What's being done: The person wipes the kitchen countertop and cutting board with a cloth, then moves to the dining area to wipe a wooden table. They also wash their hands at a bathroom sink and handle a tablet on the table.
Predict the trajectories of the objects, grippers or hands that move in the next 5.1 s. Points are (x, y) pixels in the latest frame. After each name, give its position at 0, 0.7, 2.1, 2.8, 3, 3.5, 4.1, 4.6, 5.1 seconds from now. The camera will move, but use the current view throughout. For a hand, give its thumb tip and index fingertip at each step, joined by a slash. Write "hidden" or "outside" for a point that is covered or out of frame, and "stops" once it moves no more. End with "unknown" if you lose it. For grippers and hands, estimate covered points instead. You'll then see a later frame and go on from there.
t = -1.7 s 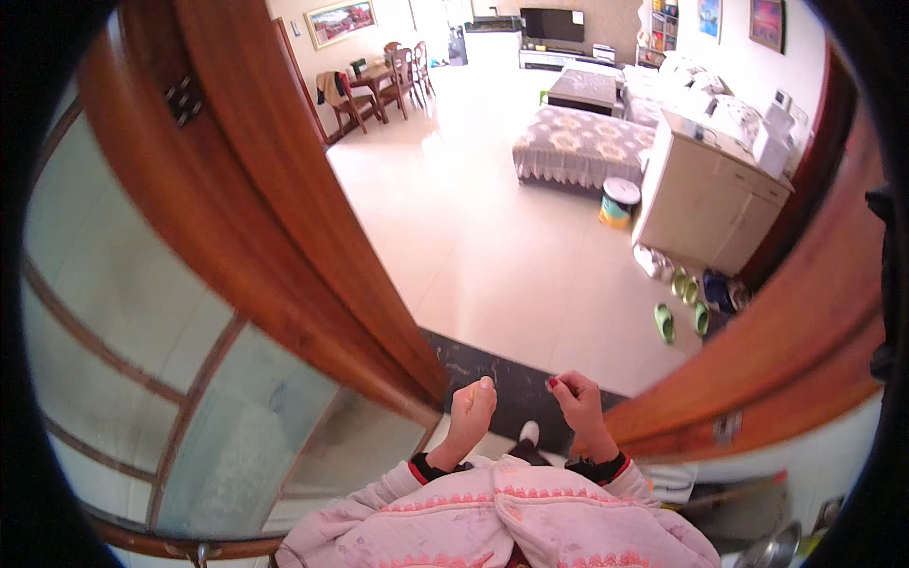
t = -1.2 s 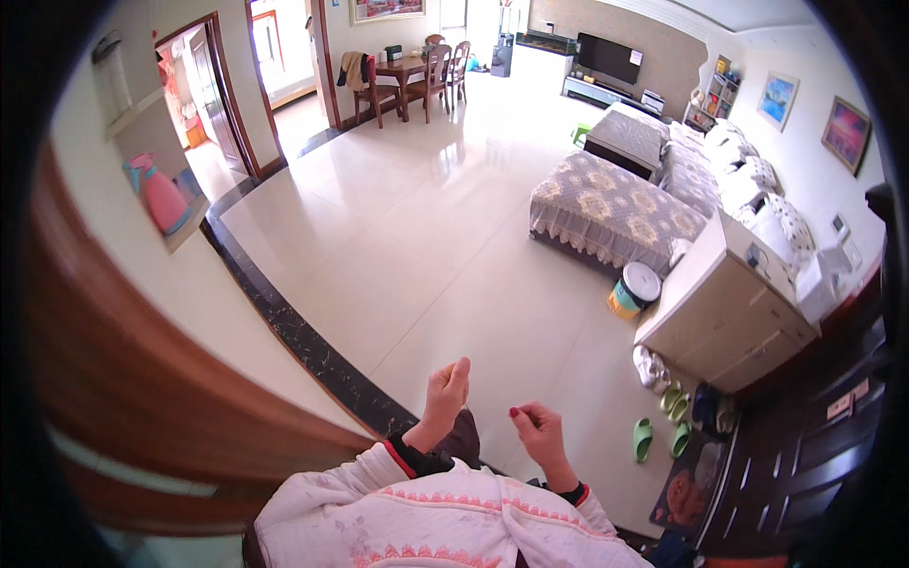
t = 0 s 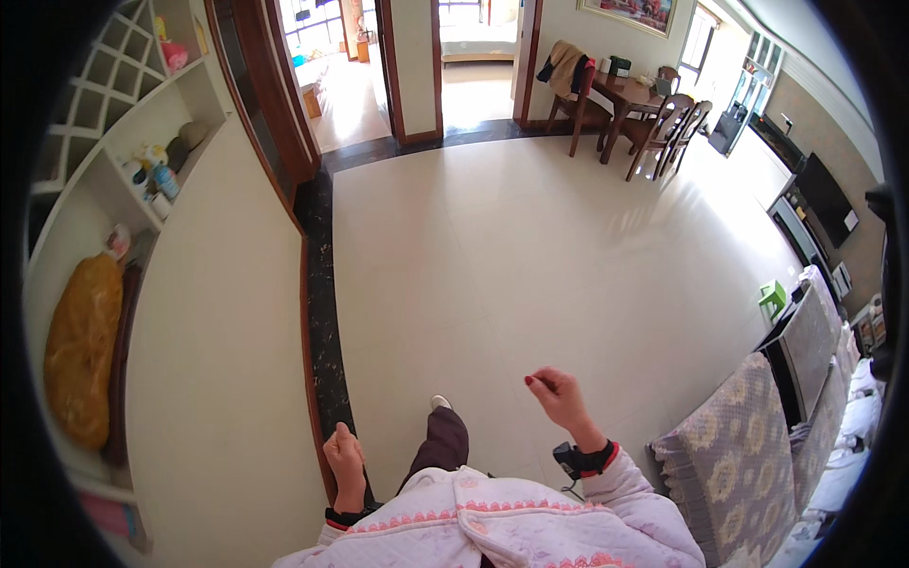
wooden door with frosted glass panels: (256, 99) (256, 99) (230, 88) (219, 101) (220, 102) (225, 119) (228, 131) (227, 137) (235, 140)
left hand: (338, 424)/(351, 452) (338, 194)/(337, 208) (262, 123)/(267, 126) (243, 120)/(248, 123) (238, 126)/(243, 130) (247, 183)/(250, 184) (214, 209)/(218, 210) (173, 232)/(173, 236) (125, 241)/(123, 240)
right hand: (531, 381)/(533, 386) (425, 176)/(431, 184) (236, 122)/(225, 122) (218, 129)/(210, 134) (209, 138)/(201, 142) (204, 154)/(197, 154) (213, 159)/(205, 154) (210, 158)/(206, 154) (176, 201)/(176, 201)

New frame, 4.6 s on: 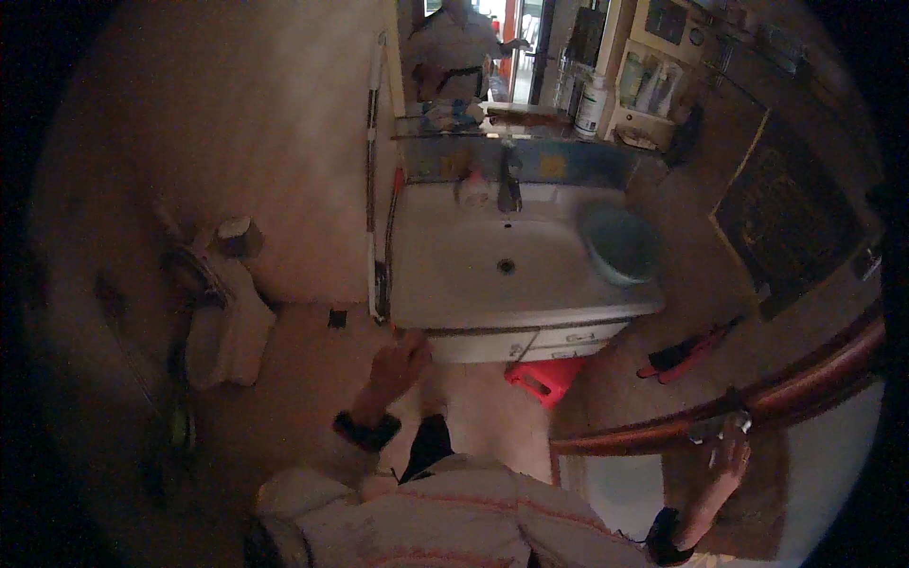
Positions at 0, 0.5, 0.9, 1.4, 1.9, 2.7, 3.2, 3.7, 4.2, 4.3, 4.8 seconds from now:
wooden door with frosted glass panels: (760, 476) (737, 504) (737, 504) hidden hidden hidden hidden hidden hidden hidden hidden
blue and white cloth: (454, 112) (454, 112) (452, 112) (490, 237) (503, 238) (505, 241) (504, 240) (505, 235) (506, 237) (504, 238) (502, 226)
left hand: (427, 345)/(422, 343) (444, 127)/(447, 116) (442, 131)/(446, 116) (491, 245)/(492, 243) (493, 237)/(506, 243) (509, 245)/(508, 241) (513, 253)/(507, 244) (512, 254)/(507, 241) (511, 253)/(504, 240) (510, 257)/(504, 244) (512, 241)/(504, 233)
right hand: (702, 443)/(722, 421) (563, 304)/(564, 299) (531, 252)/(527, 254) (512, 196)/(508, 177) (506, 189)/(496, 175) (506, 187)/(494, 173) stops

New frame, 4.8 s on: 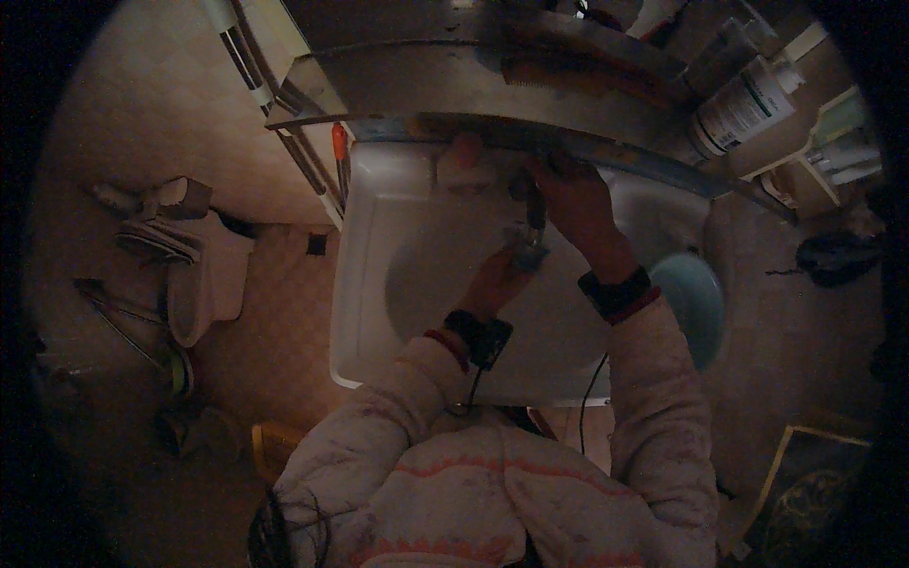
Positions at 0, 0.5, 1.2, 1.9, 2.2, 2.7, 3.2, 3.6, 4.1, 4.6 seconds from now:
blue and white cloth: (530, 254) (530, 253) (528, 249) (530, 246) (526, 246) (504, 286) hidden hidden hidden hidden
left hand: (540, 265)/(530, 239) (529, 242)/(535, 232) (541, 253)/(538, 231) (538, 241)/(539, 230) (529, 244)/(531, 235) (499, 269)/(501, 252) (494, 270)/(480, 246) (508, 275)/(492, 238) (511, 280)/(503, 269) (511, 284)/(512, 278)
right hand: (540, 181)/(528, 157) (540, 184)/(530, 159) (536, 190)/(527, 160) (534, 193)/(527, 165) (543, 214)/(544, 191) (503, 282)/(503, 262) (497, 285)/(482, 270) (465, 305)/(468, 276) (486, 284)/(475, 277) (504, 288)/(493, 283)

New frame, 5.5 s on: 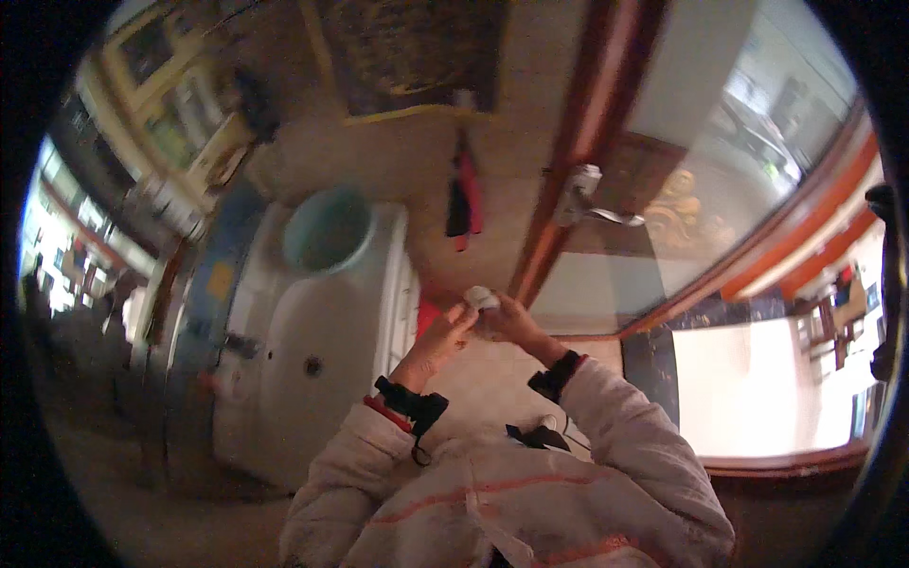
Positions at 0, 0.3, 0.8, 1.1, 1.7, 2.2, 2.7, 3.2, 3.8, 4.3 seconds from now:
wooden door with frosted glass panels: (675, 177) (664, 197) (662, 175) (609, 162) (585, 282) (666, 364) (738, 336) (799, 352) (798, 373) (842, 341)
blue and white cloth: (481, 301) (660, 350) (745, 372) (760, 336) (777, 284) (774, 270) (771, 280) (781, 319) (778, 362) (812, 392)
left hand: (472, 315)/(471, 309) (609, 248)/(614, 226) (573, 214)/(555, 224) (510, 224)/(496, 224) (523, 363)/(504, 374) (648, 480)/(641, 493) (742, 489)/(733, 500) (772, 462)/(761, 473) (768, 470)/(764, 477) (819, 386)/(810, 394)
right hand: (475, 310)/(467, 296) (666, 347)/(659, 339) (758, 370)/(750, 358) (769, 333)/(761, 326) (782, 278)/(777, 276) (774, 264)/(769, 264) (772, 274)/(767, 276) (782, 310)/(777, 314) (778, 361)/(774, 365) (811, 392)/(807, 400)

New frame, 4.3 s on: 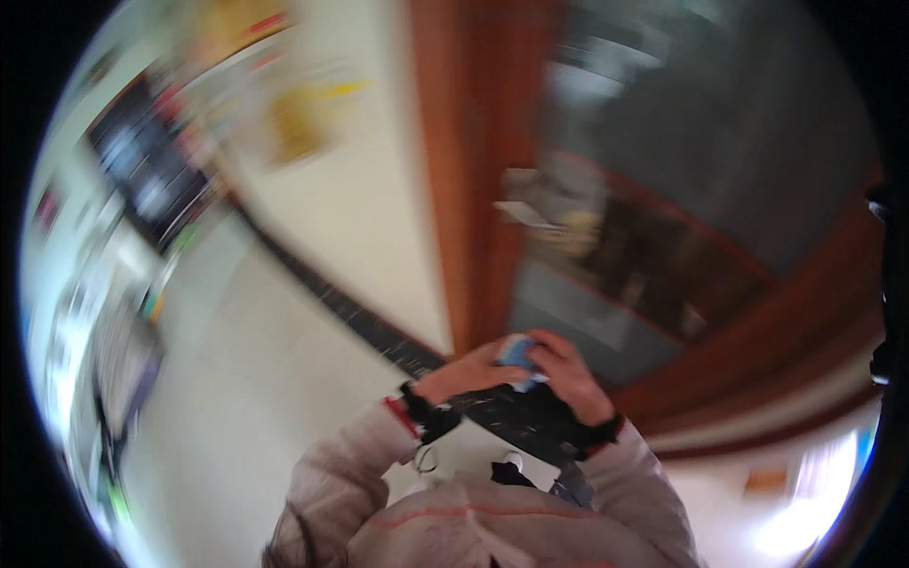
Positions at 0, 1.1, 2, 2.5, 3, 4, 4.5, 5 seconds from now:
blue and white cloth: (520, 361) (180, 560) hidden hidden hidden hidden hidden hidden
left hand: (518, 375)/(531, 341) (176, 562)/(180, 557) unknown
right hand: (528, 351)/(516, 343) (161, 549)/(165, 551) unknown

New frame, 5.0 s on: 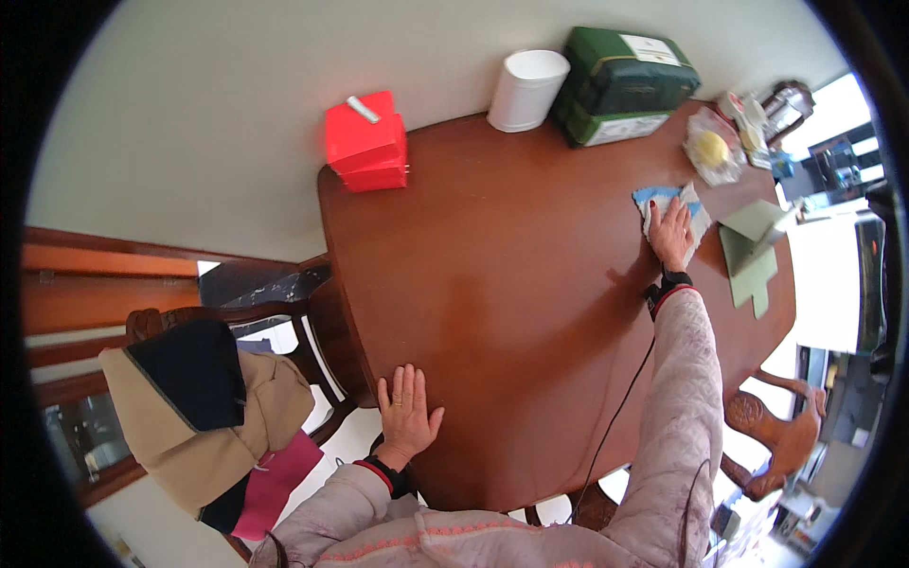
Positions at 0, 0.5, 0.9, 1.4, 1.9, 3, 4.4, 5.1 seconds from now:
blue and white cloth: (672, 217) (478, 174) (444, 280) (437, 490) (580, 337) (369, 212) (371, 236) (406, 355)
left hand: (438, 409)/(416, 372) (442, 414)/(420, 378) (442, 408)/(420, 373) (386, 383)/(363, 361) (394, 372)/(375, 355) (405, 387)/(378, 368) (406, 390)/(380, 369) (372, 381)/(374, 366)
right hand: (651, 210)/(677, 201) (451, 199)/(458, 154) (432, 328)/(419, 281) (433, 504)/(416, 498) (545, 347)/(556, 323) (354, 243)/(349, 210) (356, 275)/(350, 236) (404, 410)/(387, 377)

